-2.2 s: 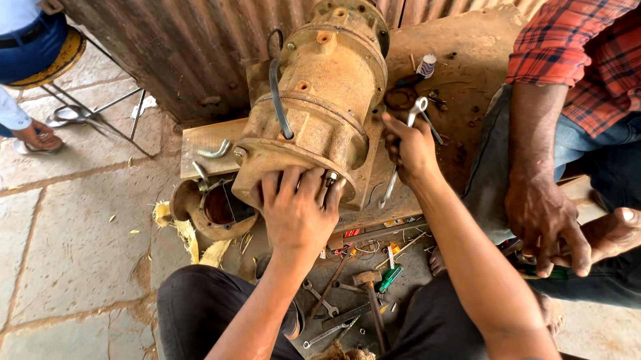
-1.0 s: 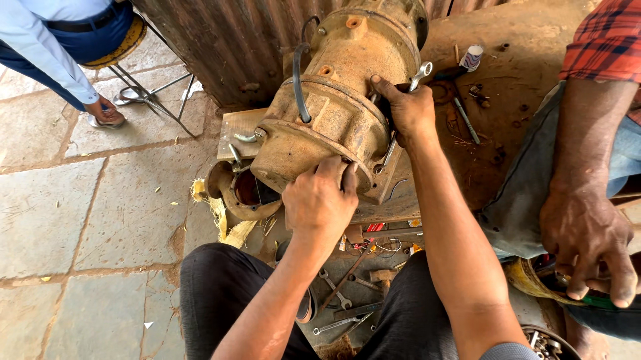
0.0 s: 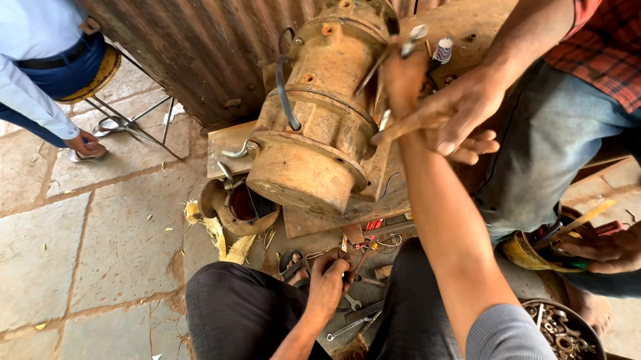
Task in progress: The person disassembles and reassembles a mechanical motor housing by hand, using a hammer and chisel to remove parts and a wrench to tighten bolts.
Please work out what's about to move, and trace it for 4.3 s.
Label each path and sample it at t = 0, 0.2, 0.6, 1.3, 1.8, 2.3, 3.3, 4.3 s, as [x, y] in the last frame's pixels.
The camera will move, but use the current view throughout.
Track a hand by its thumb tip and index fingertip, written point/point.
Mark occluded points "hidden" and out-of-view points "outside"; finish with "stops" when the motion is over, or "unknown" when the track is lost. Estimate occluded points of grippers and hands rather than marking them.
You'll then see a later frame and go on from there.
tan motor housing: [322, 110] [322, 110] [322, 110] [322, 110] [333, 108] [328, 112] [333, 118] [334, 118]
silver ring wrench: [399, 80] [479, 50] [472, 120] [478, 136] [474, 132] [461, 133] [414, 138] [414, 138]
left hand: [345, 263]/[349, 269] [350, 258]/[355, 262] [443, 156]/[440, 156] [334, 205]/[337, 206] [268, 137]/[263, 148] [261, 142]/[255, 150] [258, 139]/[255, 148] [264, 144]/[257, 150]
right hand: [397, 39]/[396, 57] [448, 46]/[446, 63] [467, 118]/[481, 126] [476, 109]/[494, 110] [471, 105]/[488, 96] [336, 92]/[330, 86] [289, 95]/[300, 100] [286, 92]/[298, 93]

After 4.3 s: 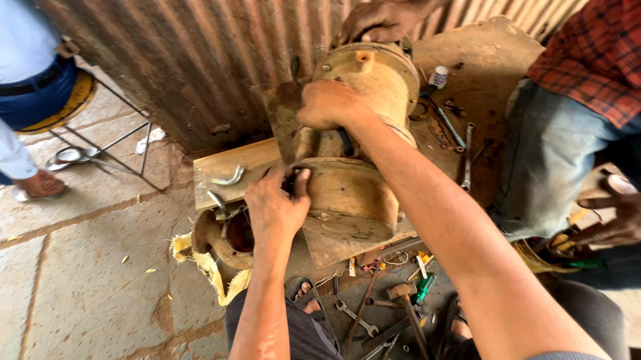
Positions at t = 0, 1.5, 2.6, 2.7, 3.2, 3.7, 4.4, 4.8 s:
right hand: [311, 115]/[321, 116] [303, 115]/[312, 111] [310, 112]/[327, 118] [310, 113]/[327, 117] [308, 113]/[328, 119] [310, 112]/[327, 118] [309, 111]/[326, 108] [309, 111]/[324, 100]

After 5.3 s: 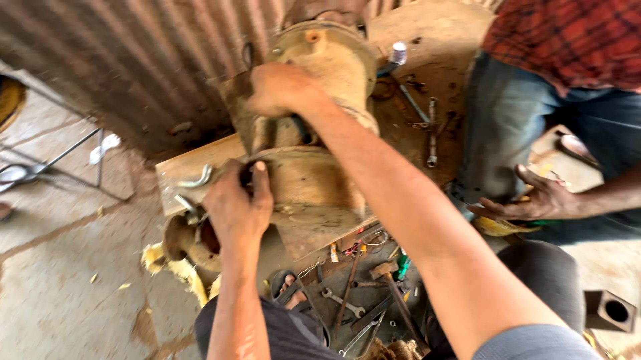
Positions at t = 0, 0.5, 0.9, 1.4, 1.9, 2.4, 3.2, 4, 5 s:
dark metal socket: [247, 177] [251, 182] [249, 182] [253, 183] [253, 181] [261, 179] [249, 180] [250, 184] [258, 225]
left hand: [256, 164]/[250, 170] [259, 165]/[257, 170] [256, 165]/[255, 180] [242, 166]/[247, 172] [258, 171]/[244, 166] [248, 167]/[254, 177] [250, 167]/[253, 171] [252, 168]/[258, 171] [265, 209]/[275, 203]
right hand: [251, 105]/[270, 96] [256, 104]/[279, 101] [263, 106]/[282, 110] [258, 107]/[275, 107] [262, 102]/[281, 99] [263, 101]/[284, 102] [258, 104]/[283, 108] [258, 104]/[283, 107] [425, 161]/[422, 151]

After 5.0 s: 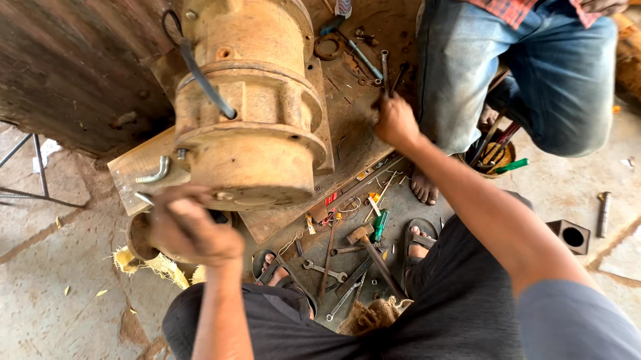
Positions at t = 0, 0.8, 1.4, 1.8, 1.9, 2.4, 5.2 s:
dark metal socket: [182, 222] [195, 167] [195, 166] [198, 164] [199, 163] [199, 165] [248, 162]
dark metal socket: [386, 103] [309, 198] [309, 200] [310, 194] [309, 195] [312, 193] hidden
steel flange bolt: [182, 154] [199, 154] [197, 155] [200, 153] [201, 153] [200, 152] [162, 131]
left hand: [182, 204]/[204, 194] [204, 167]/[186, 155] [202, 165]/[185, 157] [207, 164]/[186, 154] [208, 164]/[188, 154] [208, 165]/[188, 155] [234, 158]/[253, 158]
right hand: [379, 116]/[374, 106] [307, 180]/[303, 183] [308, 188]/[305, 188] [315, 190]/[308, 190] [315, 187]/[307, 189] [317, 181]/[311, 184] [287, 62]/[287, 65]

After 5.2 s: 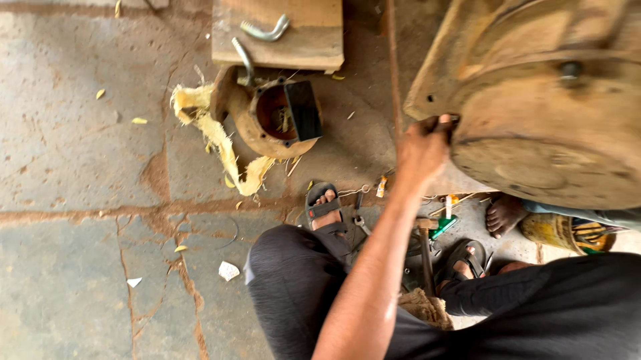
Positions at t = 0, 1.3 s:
tan motor housing: [556, 95] [571, 91]
dark metal socket: [448, 126] [399, 147]
left hand: [444, 114]/[448, 123] [412, 125]/[418, 131]
right hand: [611, 52]/[605, 55] outside

